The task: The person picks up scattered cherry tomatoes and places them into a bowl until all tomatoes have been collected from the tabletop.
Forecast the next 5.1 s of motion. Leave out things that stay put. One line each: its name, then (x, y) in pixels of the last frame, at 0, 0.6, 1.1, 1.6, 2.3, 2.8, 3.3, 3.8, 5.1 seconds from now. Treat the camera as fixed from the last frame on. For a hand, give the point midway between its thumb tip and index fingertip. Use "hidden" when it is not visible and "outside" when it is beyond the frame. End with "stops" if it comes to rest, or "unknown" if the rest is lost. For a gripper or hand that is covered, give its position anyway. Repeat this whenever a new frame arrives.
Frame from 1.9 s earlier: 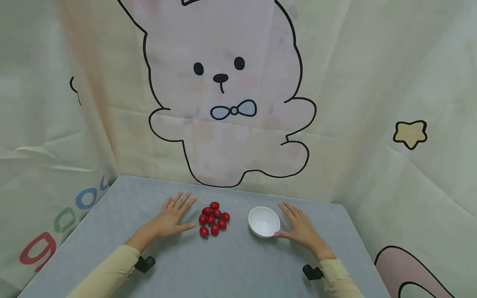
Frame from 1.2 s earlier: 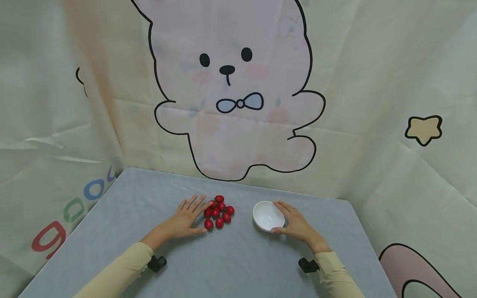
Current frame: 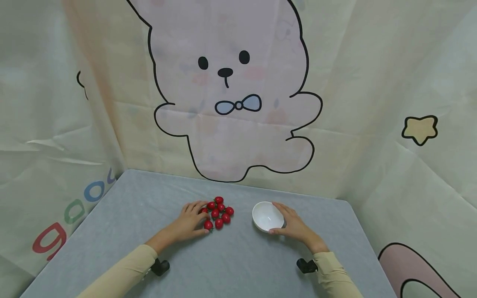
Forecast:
red cherry tomato: (209, 225) (208, 223) (210, 218) (217, 213) (230, 208) (237, 206) (244, 209) (254, 209) (274, 212)
left hand: (212, 228) (211, 226) (213, 221) (220, 215) (233, 210) (240, 210) (248, 212) (258, 212) (277, 215)

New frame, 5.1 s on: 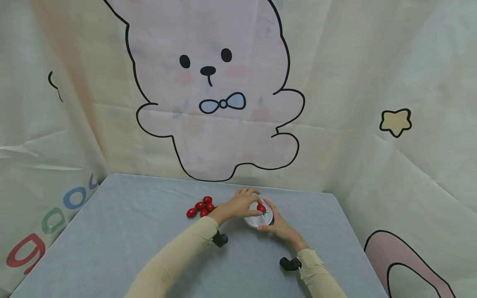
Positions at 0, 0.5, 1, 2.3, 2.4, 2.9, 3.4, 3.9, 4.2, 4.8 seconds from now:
red cherry tomato: (262, 209) (264, 212) (258, 219) stops
left hand: (265, 211) (267, 213) (268, 212) (233, 196) (229, 195) (211, 196) (208, 198) stops

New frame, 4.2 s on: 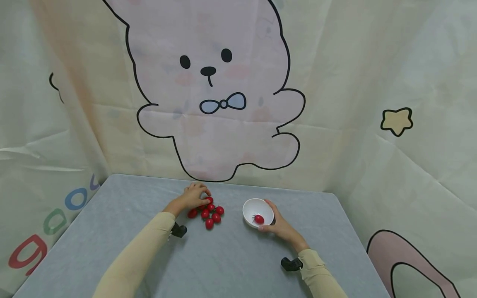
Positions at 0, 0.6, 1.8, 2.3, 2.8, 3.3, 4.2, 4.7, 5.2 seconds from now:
red cherry tomato: (209, 200) (208, 199) (211, 195) (215, 192) (221, 190) (232, 190) (251, 194) (256, 197) (262, 202)
left hand: (213, 200) (210, 200) (212, 197) (215, 195) (223, 193) (235, 193) (253, 197) (259, 200) (264, 205)

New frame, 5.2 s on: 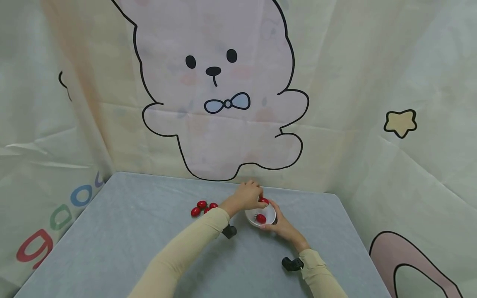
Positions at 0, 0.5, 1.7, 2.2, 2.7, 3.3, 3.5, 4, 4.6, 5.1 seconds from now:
red cherry tomato: (265, 201) (266, 205) hidden (258, 212) stops
left hand: (267, 204) (268, 209) (268, 211) (262, 208) (251, 203) (230, 206) (228, 208) (226, 211) stops

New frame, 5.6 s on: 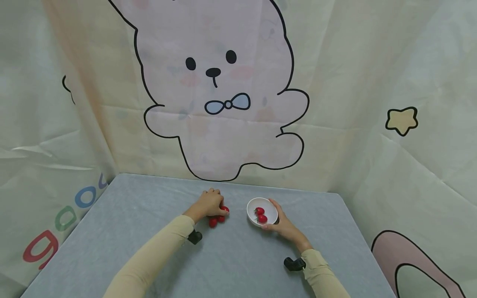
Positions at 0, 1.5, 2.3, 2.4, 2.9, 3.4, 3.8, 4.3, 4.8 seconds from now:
red cherry tomato: (225, 209) (231, 201) (239, 200) (240, 200) (243, 200) (249, 201) (252, 202) (255, 206) (255, 207)
left hand: (227, 213) (234, 203) (242, 203) (243, 202) (246, 203) (252, 204) (255, 206) (258, 209) (258, 211)

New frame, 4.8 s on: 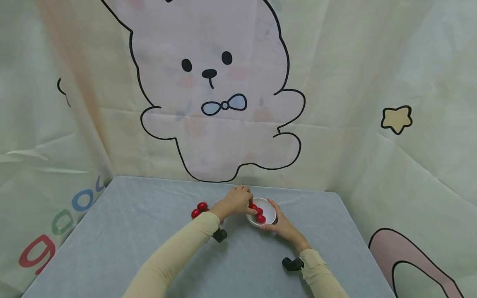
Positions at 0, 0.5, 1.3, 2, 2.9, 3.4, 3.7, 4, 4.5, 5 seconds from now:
red cherry tomato: (253, 207) (254, 207) (254, 217) stops
left hand: (256, 211) (256, 211) (255, 209) (247, 205) (232, 207) (225, 209) (223, 211) (220, 211) stops

